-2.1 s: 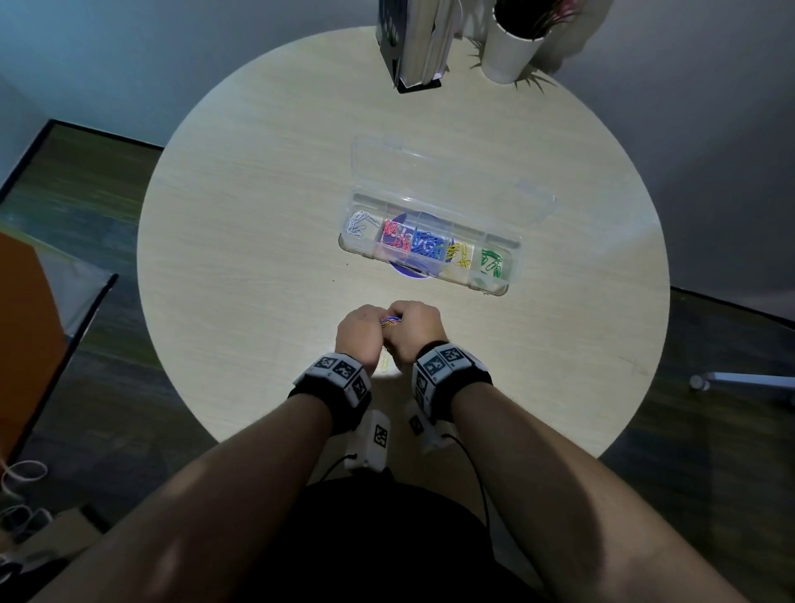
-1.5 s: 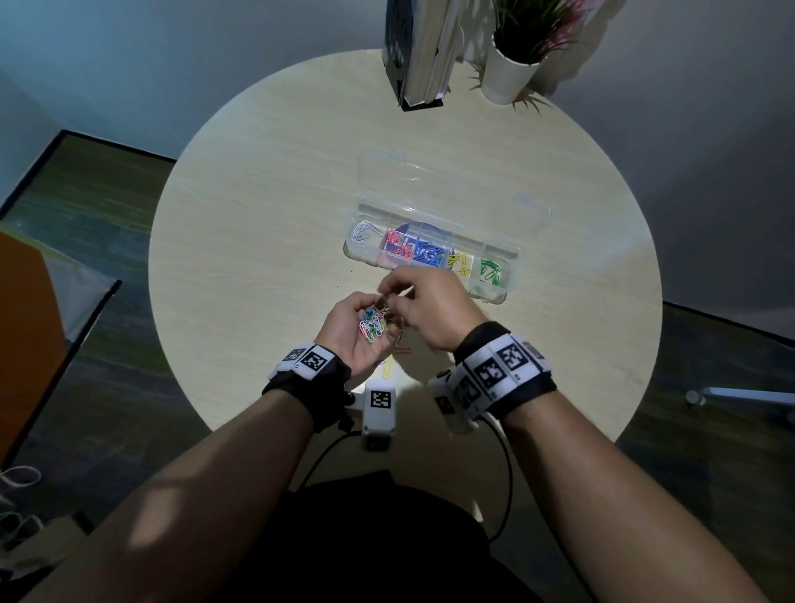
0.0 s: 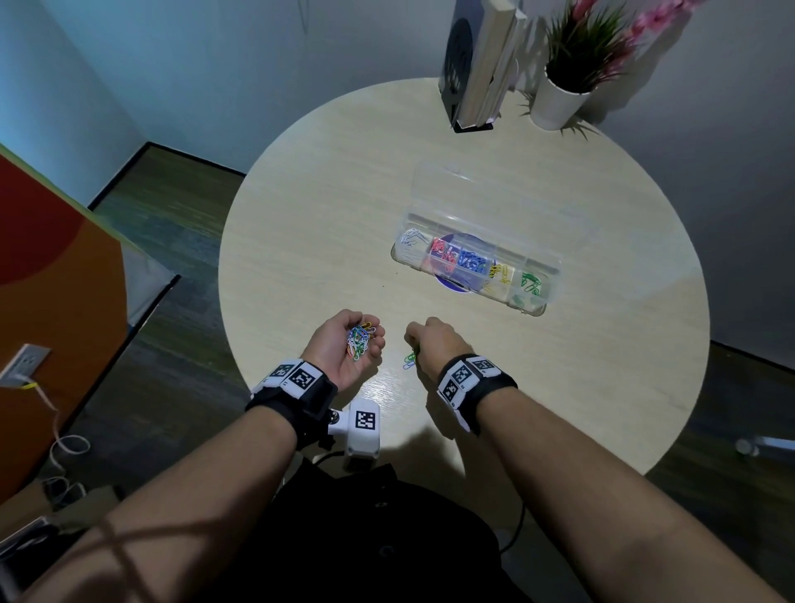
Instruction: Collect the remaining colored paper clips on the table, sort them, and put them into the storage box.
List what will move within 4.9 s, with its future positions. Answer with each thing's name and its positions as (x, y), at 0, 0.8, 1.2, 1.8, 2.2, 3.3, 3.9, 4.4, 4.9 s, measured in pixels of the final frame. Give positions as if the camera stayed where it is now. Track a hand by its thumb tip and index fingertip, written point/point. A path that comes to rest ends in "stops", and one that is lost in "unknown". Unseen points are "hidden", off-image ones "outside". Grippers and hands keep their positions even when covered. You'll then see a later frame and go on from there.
bunch of colored paper clips: (360, 339) (392, 346) (376, 340) (367, 341) (366, 343) (383, 336) (354, 334) (357, 339) (359, 342)
left hand: (362, 317)/(374, 323) (400, 315)/(418, 325) (383, 317)/(389, 330) (373, 318)/(382, 329) (361, 314)/(383, 329) (390, 311)/(401, 324) (358, 311)/(367, 323) (361, 315)/(371, 327) (363, 318)/(373, 327)
right hand: (429, 353)/(412, 341) (407, 330)/(403, 323) (427, 385)/(448, 339) (425, 363)/(413, 350) (429, 348)/(417, 345) (408, 309)/(409, 303) (410, 367)/(397, 364) (413, 361)/(407, 347) (431, 362)/(421, 340)

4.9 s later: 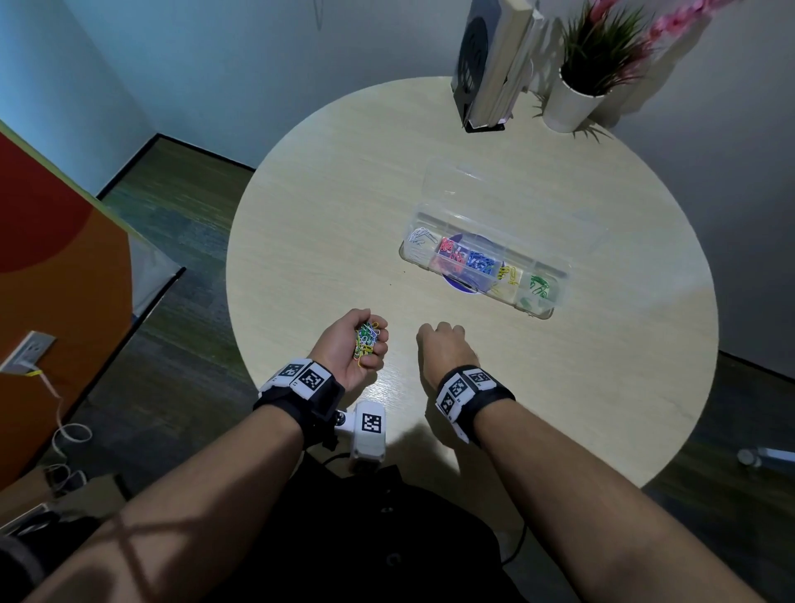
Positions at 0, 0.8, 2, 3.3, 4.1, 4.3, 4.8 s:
bunch of colored paper clips: (366, 339) (396, 340) (381, 335) (399, 339) (393, 338) (389, 337) (378, 299)
left hand: (370, 316)/(380, 325) (398, 310)/(418, 324) (390, 313)/(401, 323) (410, 315)/(414, 331) (402, 318)/(406, 329) (399, 317)/(403, 326) (377, 275)/(396, 283)
right hand: (436, 362)/(427, 339) (431, 320)/(432, 316) (456, 348)/(442, 344) (465, 366)/(461, 361) (442, 377)/(448, 376) (447, 378)/(443, 379) (442, 262)/(443, 265)

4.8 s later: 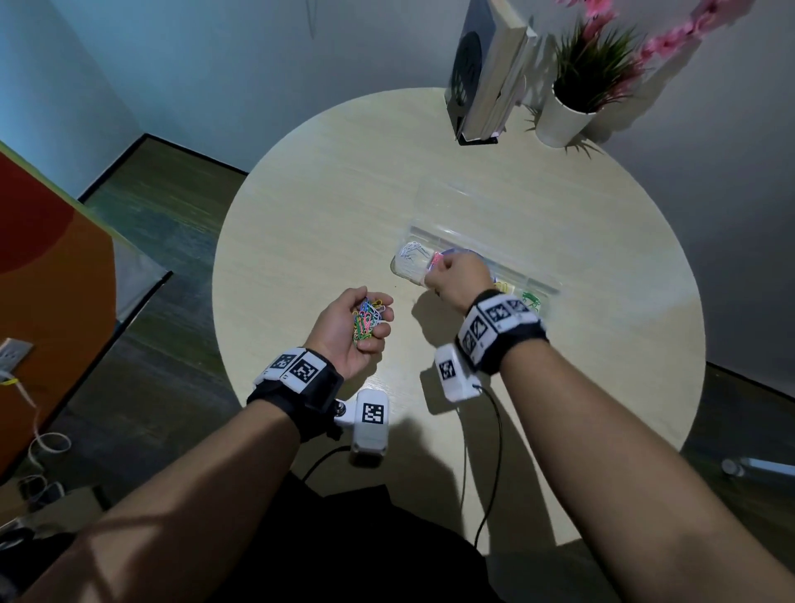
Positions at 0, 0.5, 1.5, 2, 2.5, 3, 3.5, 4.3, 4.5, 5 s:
bunch of colored paper clips: (368, 318) (354, 294) (442, 336) (464, 359) (457, 358) (453, 341) (451, 338) (433, 322) (429, 307) (439, 303)
left hand: (367, 293)/(386, 303) (356, 264)/(379, 263) (458, 306)/(489, 307) (488, 329)/(520, 334) (481, 329)/(509, 335) (460, 306)/(502, 308) (456, 303)/(489, 289) (440, 289)/(477, 279) (436, 276)/(472, 262) (446, 270)/(478, 257)
right hand: (433, 280)/(434, 283) (456, 246)/(453, 249) (473, 309)/(464, 303) (490, 334)/(490, 333) (479, 335)/(466, 325) (508, 306)/(508, 293) (472, 324)/(486, 340) (538, 280)/(543, 285) (528, 271)/(526, 277) (534, 273)/(533, 273)

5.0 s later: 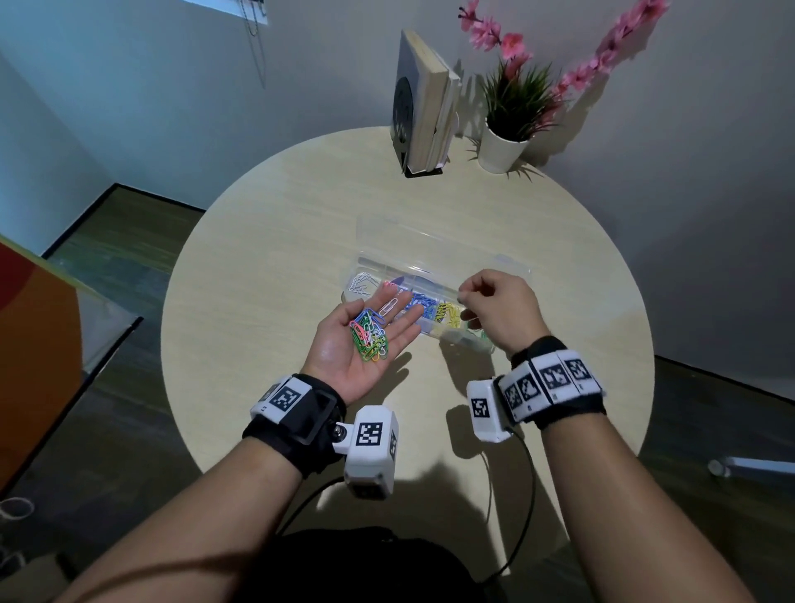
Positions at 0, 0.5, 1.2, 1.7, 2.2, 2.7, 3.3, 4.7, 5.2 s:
bunch of colored paper clips: (369, 334) (386, 347) (385, 340) (380, 343) (373, 338) (366, 332) (391, 358) (379, 351) (379, 350)
left hand: (373, 302)/(403, 288) (396, 315)/(424, 302) (388, 311)/(421, 298) (388, 310)/(420, 296) (374, 308)/(402, 293) (369, 303)/(400, 286) (397, 328)/(436, 324) (384, 320)/(415, 313) (386, 322)/(419, 312)
right hand: (464, 298)/(460, 298) (396, 372)/(398, 358) (393, 350)/(399, 350) (395, 362)/(388, 351) (455, 297)/(464, 298) (470, 292)/(465, 290) (422, 335)/(410, 330) (412, 331)/(421, 333) (386, 354)/(397, 349)

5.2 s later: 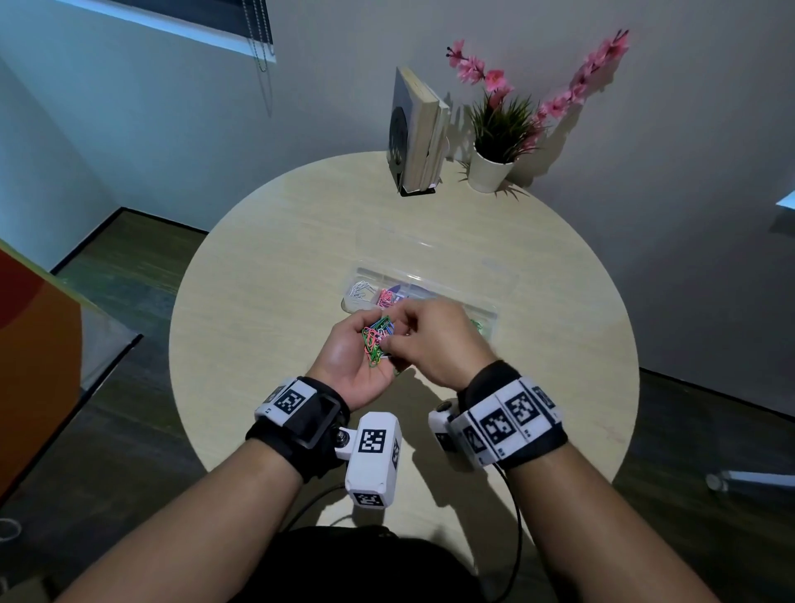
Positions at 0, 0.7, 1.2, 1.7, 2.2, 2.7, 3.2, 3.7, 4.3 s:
bunch of colored paper clips: (378, 339) (377, 344) (362, 347) (330, 334) (281, 314) (315, 320) (364, 354) (339, 344) (298, 307)
left hand: (384, 313)/(414, 305) (381, 317)/(414, 305) (367, 315)/(393, 307) (345, 301)/(348, 300) (282, 284)/(302, 278) (316, 286)/(352, 284) (364, 314)/(396, 315) (332, 302)/(374, 307) (279, 266)/(321, 264)
right hand: (385, 341)/(394, 337) (395, 337)/(390, 343) (391, 311)/(402, 319) (377, 310)/(360, 302) (358, 245)/(359, 264) (338, 288)/(336, 285) (385, 332)/(379, 329) (397, 301)/(372, 294) (306, 320)/(325, 316)

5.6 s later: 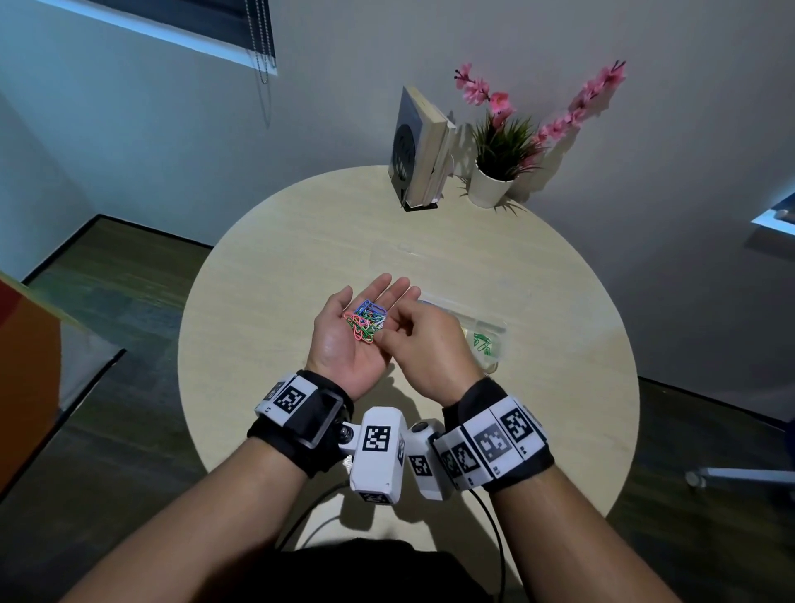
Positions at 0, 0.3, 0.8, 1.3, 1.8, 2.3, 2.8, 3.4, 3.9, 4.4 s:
bunch of colored paper clips: (365, 321) (373, 326) (375, 322) (385, 329) (384, 338) (383, 341) (390, 344) (392, 338) (389, 338) (384, 334)
left hand: (356, 288)/(393, 281) (364, 293)/(397, 286) (371, 293)/(398, 284) (380, 298)/(413, 291) (384, 311)/(419, 301) (387, 315)/(420, 307) (395, 314)/(424, 304) (387, 312)/(423, 304) (385, 312)/(418, 305) (380, 308)/(414, 300)
right hand: (379, 331)/(392, 339) (428, 322)/(437, 323) (500, 325)/(493, 329) (453, 308)/(452, 305) (402, 345)/(386, 335) (395, 351)/(383, 346) (399, 349)/(388, 345) (437, 314)/(419, 303) (405, 337)/(424, 337) (422, 330)/(425, 338)

